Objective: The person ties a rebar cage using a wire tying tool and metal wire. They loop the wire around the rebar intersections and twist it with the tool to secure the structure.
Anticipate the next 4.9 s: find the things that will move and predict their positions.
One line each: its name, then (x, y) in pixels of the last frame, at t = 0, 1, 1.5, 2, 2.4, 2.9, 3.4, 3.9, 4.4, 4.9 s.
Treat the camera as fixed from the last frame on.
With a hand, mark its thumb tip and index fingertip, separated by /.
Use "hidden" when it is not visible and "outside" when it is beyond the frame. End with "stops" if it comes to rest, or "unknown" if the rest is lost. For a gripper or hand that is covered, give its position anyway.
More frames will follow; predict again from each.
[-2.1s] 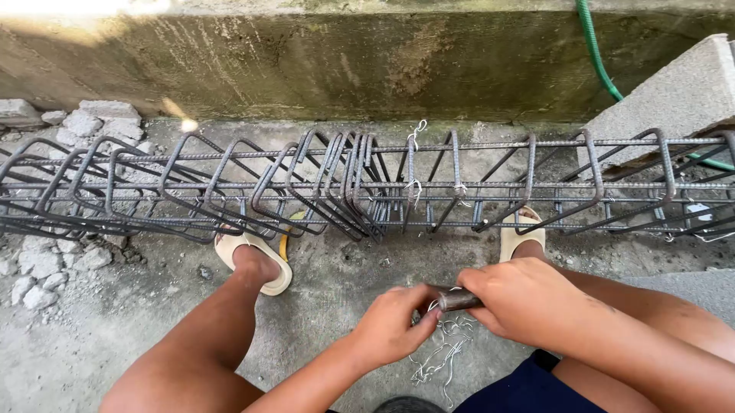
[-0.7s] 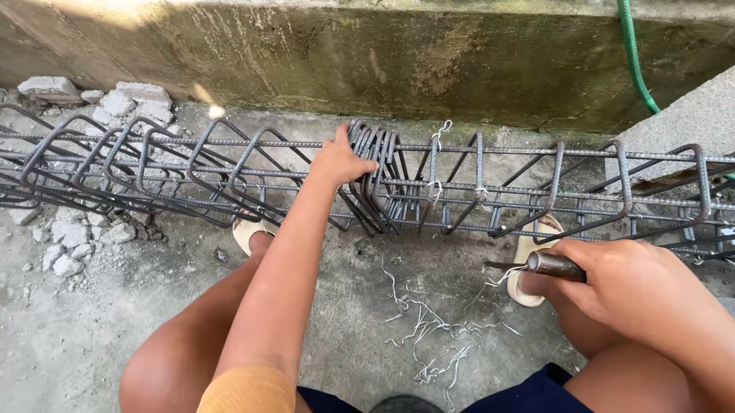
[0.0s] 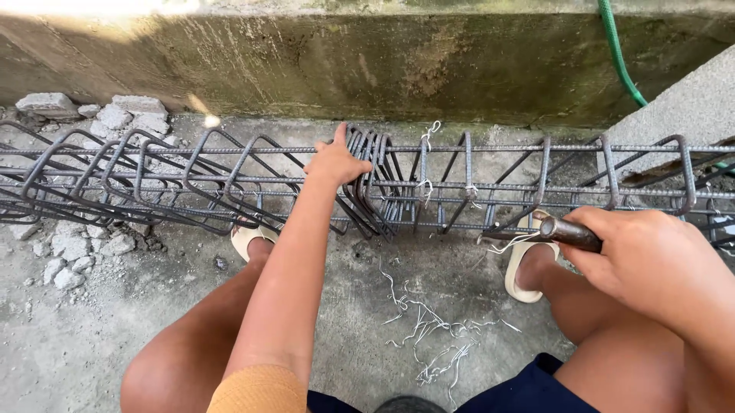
T-handled metal wire tying tool: (556, 231) (579, 223) (591, 221) (567, 243) (567, 245) (570, 247) (570, 252) (555, 249) (546, 252) (549, 249)
piece of silver tie wire: (512, 242) (523, 235) (535, 232) (517, 256) (521, 255) (525, 255) (524, 258) (516, 261) (505, 264) (509, 261)
square rebar stirrup: (382, 170) (382, 170) (381, 165) (411, 177) (412, 177) (412, 179) (412, 179) (415, 171) (407, 170) (393, 169)
square rebar stirrup: (353, 140) (356, 145) (317, 158) stops
square rebar stirrup: (345, 178) (307, 181) (295, 179) stops
left hand: (365, 168)/(341, 122) (354, 169)/(345, 132) (374, 171)/(361, 170) (392, 196)/(381, 214) (404, 214)/(405, 199) (388, 210)/(395, 192) (385, 213)/(390, 204) (423, 216)/(415, 211) (404, 213)/(400, 214) (399, 210)/(395, 212)
right hand: (572, 251)/(583, 235) (585, 236)/(592, 230) (595, 231)/(605, 225) (578, 257)/(588, 253) (580, 263)/(588, 246) (585, 268)/(593, 238) (570, 270)/(575, 261) (559, 269)/(570, 258) stops

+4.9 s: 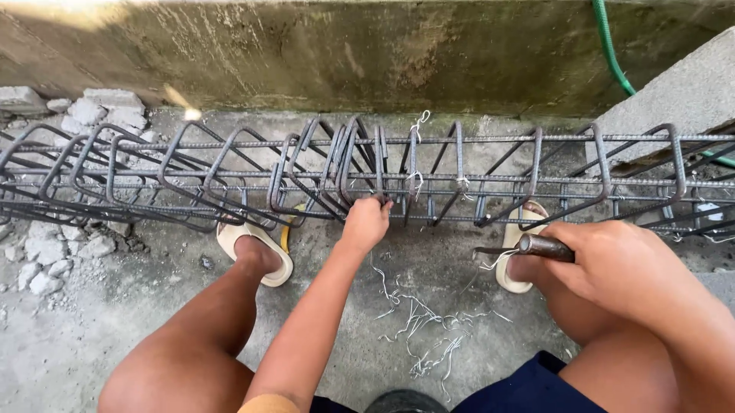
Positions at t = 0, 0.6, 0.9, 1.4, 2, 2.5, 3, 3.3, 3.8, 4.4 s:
T-handled metal wire tying tool: (537, 245) (535, 239) (499, 242) (454, 249) (451, 272) (461, 267) (455, 221) (448, 221) (409, 262) (436, 244)
piece of silver tie wire: (498, 258) (490, 253) (470, 253) (421, 259) (411, 280) (413, 275) (426, 237) (428, 235) (402, 229) (357, 204)
square rebar stirrup: (380, 164) (383, 170) (373, 177) (373, 177) (378, 169) (380, 158) stops
left hand: (387, 206)/(383, 208) (382, 226)/(360, 231) (456, 265)/(460, 271) (406, 271)/(406, 275) (383, 203)/(374, 193) (381, 188)/(376, 192) (409, 245)/(421, 251) (419, 244)/(415, 256) (390, 231)/(393, 246) (346, 221)/(347, 221)
right hand: (547, 266)/(553, 256) (544, 255)/(545, 246) (500, 255)/(509, 255) (473, 259)/(482, 252) (474, 281)/(478, 272) (485, 278)/(487, 266) (476, 239)/(486, 226) (467, 235)/(479, 225) (431, 271)/(430, 243) (452, 253)/(448, 233)

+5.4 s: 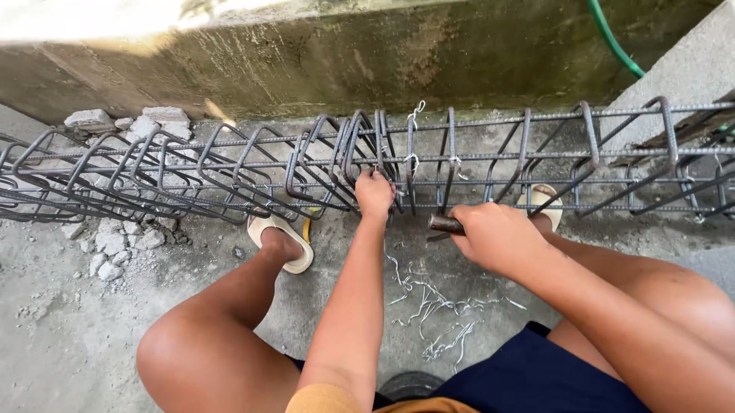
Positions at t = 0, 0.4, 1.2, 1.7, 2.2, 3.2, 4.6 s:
T-handled metal wire tying tool: (444, 226) (531, 150) (497, 158) (498, 186) (441, 235) (427, 250) (463, 211)
piece of silver tie wire: (378, 170) (394, 163) (399, 158) (401, 161) (404, 163) (404, 168) (405, 171)
square rebar stirrup: (380, 147) (380, 147) (384, 146) (385, 145) (385, 147) (385, 147) (389, 135)
left hand: (374, 174)/(378, 172) (379, 176)/(386, 169) (378, 160)/(386, 180) (383, 160)/(389, 185) (391, 161)/(393, 185) (395, 167)/(391, 184) (386, 175)/(380, 180)
right hand: (461, 239)/(467, 229) (556, 148)/(555, 154) (522, 164)/(503, 155) (527, 202)/(501, 180) (454, 296)/(440, 297) (442, 317)/(434, 313) (483, 229)/(481, 226)

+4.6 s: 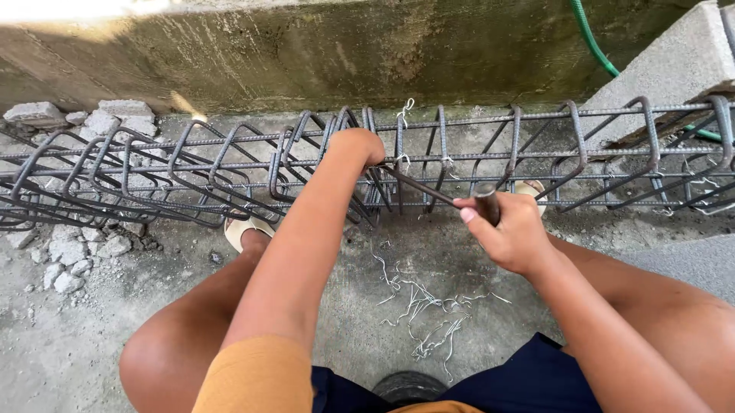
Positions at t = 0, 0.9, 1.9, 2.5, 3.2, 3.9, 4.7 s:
T-handled metal wire tying tool: (446, 200) (459, 190) (429, 213) (424, 215) (423, 199) stops
piece of silver tie wire: (386, 161) (368, 167) (362, 159) stops
square rebar stirrup: (370, 124) (371, 147) (368, 140) (380, 155) (371, 156) (384, 146) (384, 143)
left hand: (368, 165)/(361, 171) (390, 173)/(405, 170) (355, 120)/(345, 112) (384, 119)/(368, 117) (386, 111)/(387, 107) (380, 108)/(375, 115) (384, 99)/(373, 112)
right hand: (466, 217)/(463, 214) (501, 181)/(479, 188) (473, 261)/(452, 220) (471, 262)/(440, 222) (482, 238)/(447, 201) stops

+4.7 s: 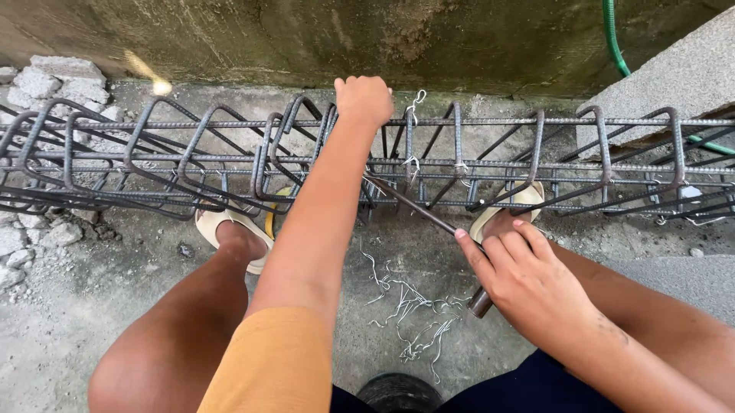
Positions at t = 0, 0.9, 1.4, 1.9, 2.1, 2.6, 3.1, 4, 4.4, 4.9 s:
T-handled metal wire tying tool: (436, 221) (436, 225) (439, 223) (443, 218) (447, 217) (444, 224) (434, 237) (417, 268) (425, 262) (426, 263)
square rebar stirrup: (382, 142) (366, 141) (374, 133) (370, 160) (371, 158) (370, 160) (372, 158) (372, 159) (371, 159) (358, 147)
left hand: (386, 94)/(372, 106) (350, 223)/(350, 204) (345, 190)/(346, 198) (398, 106)/(382, 123) (390, 104)/(373, 122) (385, 104)/(370, 126) (386, 99)/(375, 127) (388, 102)/(375, 129) (387, 101)/(373, 129) (369, 127)/(374, 161)
right hand: (500, 272)/(466, 227) (493, 276)/(463, 230) (503, 276)/(472, 232) (512, 265)/(474, 224) (518, 262)/(479, 224) (522, 268)/(475, 233) (489, 302)/(465, 256) (451, 314)/(433, 289) (472, 299)/(432, 298) (470, 298)/(438, 306)

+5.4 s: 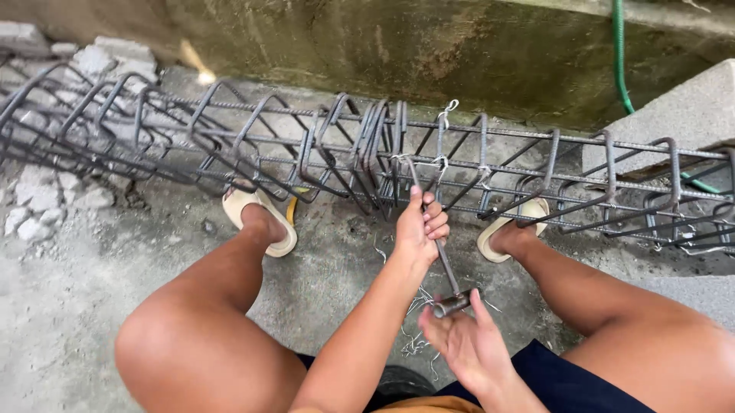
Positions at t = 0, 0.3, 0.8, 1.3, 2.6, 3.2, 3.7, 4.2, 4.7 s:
T-handled metal wire tying tool: (443, 258) (452, 245) (441, 229) (447, 221) (464, 185) (460, 189) (465, 179) (475, 221) (477, 197)
piece of silver tie wire: (405, 158) (402, 158) (404, 145) (408, 147) (409, 139) (409, 139) (409, 141) (408, 151) (406, 148)
square rebar stirrup: (399, 140) (399, 140) (402, 125) (407, 143) (406, 133) (404, 143) (404, 147) (406, 147) (402, 152)
left hand: (413, 187)/(424, 201) (417, 181)/(426, 197) (399, 91)/(394, 82) (415, 105)/(407, 115) (400, 174)/(397, 119) (422, 106)/(410, 102) (414, 110)/(404, 117) (411, 113)/(403, 122) (416, 114)/(407, 114)
right hand: (476, 291)/(436, 300) (449, 330)/(475, 272) (450, 290)/(457, 238) (465, 285)/(463, 237) (486, 234)/(496, 201) (481, 241)/(490, 206) (496, 224)/(497, 191) (506, 260)/(497, 239) (511, 226)/(505, 208)

